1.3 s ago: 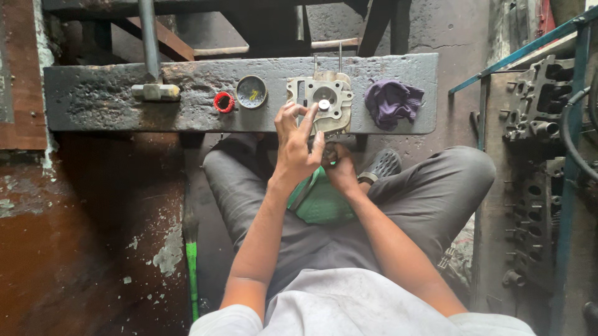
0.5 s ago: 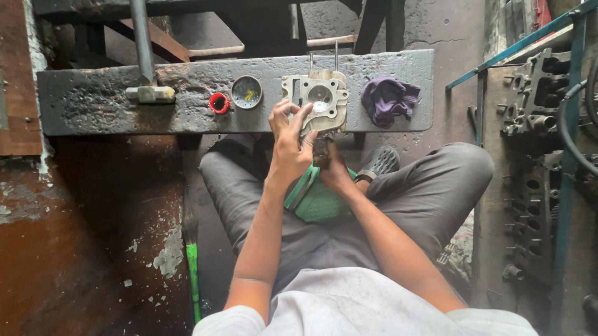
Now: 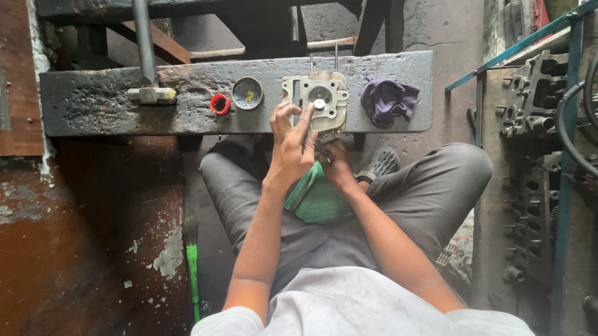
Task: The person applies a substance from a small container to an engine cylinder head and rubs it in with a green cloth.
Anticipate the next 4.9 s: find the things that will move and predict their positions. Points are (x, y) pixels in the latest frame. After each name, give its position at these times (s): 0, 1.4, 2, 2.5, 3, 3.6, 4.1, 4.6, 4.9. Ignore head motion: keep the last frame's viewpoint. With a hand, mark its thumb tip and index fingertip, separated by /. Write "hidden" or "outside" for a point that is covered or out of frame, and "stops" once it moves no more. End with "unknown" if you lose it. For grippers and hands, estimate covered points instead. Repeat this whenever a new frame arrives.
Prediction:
silver engine valve: (319, 104) (323, 99) (330, 98) (330, 94) (318, 107) (321, 116) (320, 118) stops
left hand: (314, 135)/(313, 106) (319, 156)/(312, 146) (327, 151)/(319, 147) (315, 140)/(328, 141) (310, 148)/(316, 148) (309, 164)/(321, 157) (309, 158)/(323, 157) (314, 162)/(316, 155) (311, 159)/(320, 159)
right hand: (318, 155)/(320, 147) (318, 151)/(323, 139) (334, 151)/(333, 147) (328, 144)/(319, 143) (321, 152)/(306, 154) (338, 139)/(322, 138) (327, 152)/(313, 153) (324, 158)/(310, 159) (334, 153)/(321, 152)

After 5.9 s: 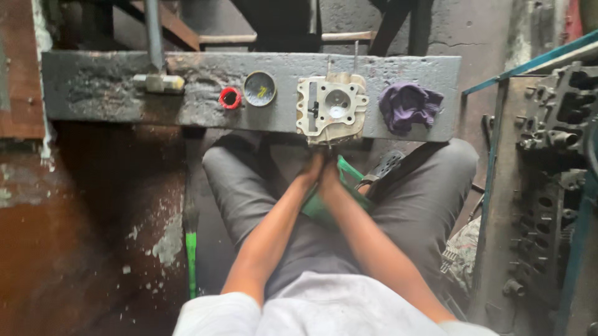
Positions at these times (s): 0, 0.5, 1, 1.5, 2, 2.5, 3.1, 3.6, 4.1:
silver engine valve: (336, 112) (337, 108) (345, 111) (344, 111) (341, 108) (339, 107) (345, 100) (341, 105) (339, 106)
left hand: (323, 149)/(331, 148) (321, 158)/(330, 153) (327, 153)/(333, 146) (326, 154)/(333, 150) (327, 146)/(331, 144) (321, 140)/(329, 143) (279, 130)/(268, 118) (273, 124)/(260, 96) (273, 125)/(260, 97)
right hand: (341, 148)/(328, 147) (353, 136)/(340, 133) (355, 132)/(342, 128) (352, 141)/(339, 137) (353, 139)/(341, 136) (333, 153)/(326, 152) (351, 137)/(353, 131) (337, 163)/(345, 161) (327, 162)/(330, 152)

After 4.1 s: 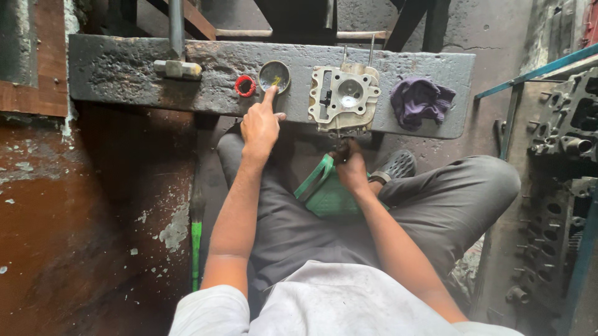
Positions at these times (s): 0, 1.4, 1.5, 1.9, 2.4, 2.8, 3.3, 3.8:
left hand: (284, 115)/(273, 88) (344, 132)/(339, 100) (345, 133)/(340, 99) (344, 131)/(337, 95) (345, 132)/(338, 99) (346, 132)/(342, 96) (415, 143)/(416, 114) (419, 142)/(416, 121)

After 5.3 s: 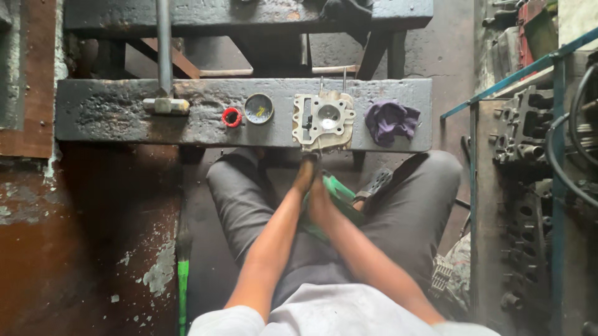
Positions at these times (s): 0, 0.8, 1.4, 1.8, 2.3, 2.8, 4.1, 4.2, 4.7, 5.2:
silver engine valve: (328, 123) (323, 130) (323, 136) (322, 134) (326, 134) (323, 133) (329, 128) (329, 132) (335, 125) (331, 120)
left hand: (313, 156)/(320, 157) (312, 169)/(317, 168) (316, 185)/(324, 178) (313, 184)/(322, 175) (312, 179)/(325, 178) (311, 165)/(320, 171) (317, 167)/(324, 171) (316, 166)/(323, 169) (297, 164)/(293, 160) (263, 138)/(252, 112)
right hand: (315, 175)/(312, 171) (313, 184)/(308, 180) (337, 159)/(332, 155) (335, 158)/(329, 154) (336, 163)/(329, 159) (322, 177)/(314, 174) (325, 173)/(315, 173) (318, 180)/(308, 180) (344, 154)/(342, 153) (344, 172)/(343, 169)

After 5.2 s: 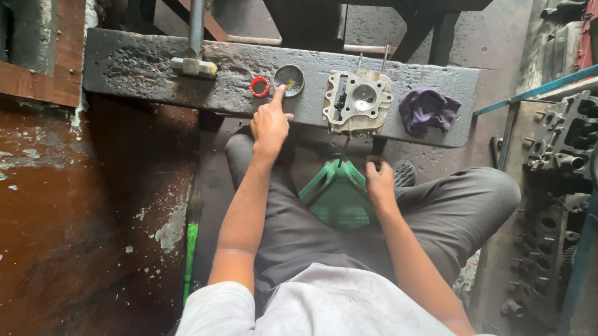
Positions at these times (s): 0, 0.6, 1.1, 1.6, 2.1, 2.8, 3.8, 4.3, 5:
left hand: (290, 116)/(282, 87) (291, 118)/(281, 88) (305, 117)/(290, 87) (358, 139)/(356, 112) (356, 138)/(356, 108) (356, 139)/(355, 111) (431, 121)/(431, 100) (399, 171)/(394, 155) (349, 153)/(342, 154)
right hand: (369, 161)/(367, 158) (341, 164)/(340, 152) (343, 167)/(345, 155) (344, 161)/(350, 148) (342, 167)/(342, 156) (337, 164)/(337, 154) (339, 166)/(343, 153) stops

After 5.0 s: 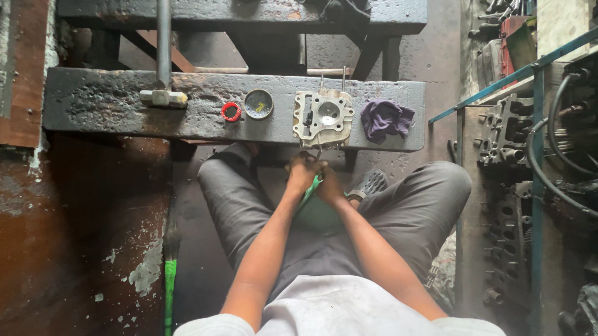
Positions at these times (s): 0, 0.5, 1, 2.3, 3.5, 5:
silver engine valve: (328, 120) (326, 121) (321, 123) (313, 139) (322, 135) (324, 134)
left hand: (323, 165)/(316, 166) (320, 166)/(317, 166) (324, 169)/(316, 165) (304, 177)/(314, 177) (310, 180)/(317, 174) (310, 168)/(318, 168)
right hand: (319, 181)/(319, 167) (326, 169)/(327, 165) (333, 165)/(329, 161) (325, 164)/(318, 161) unknown

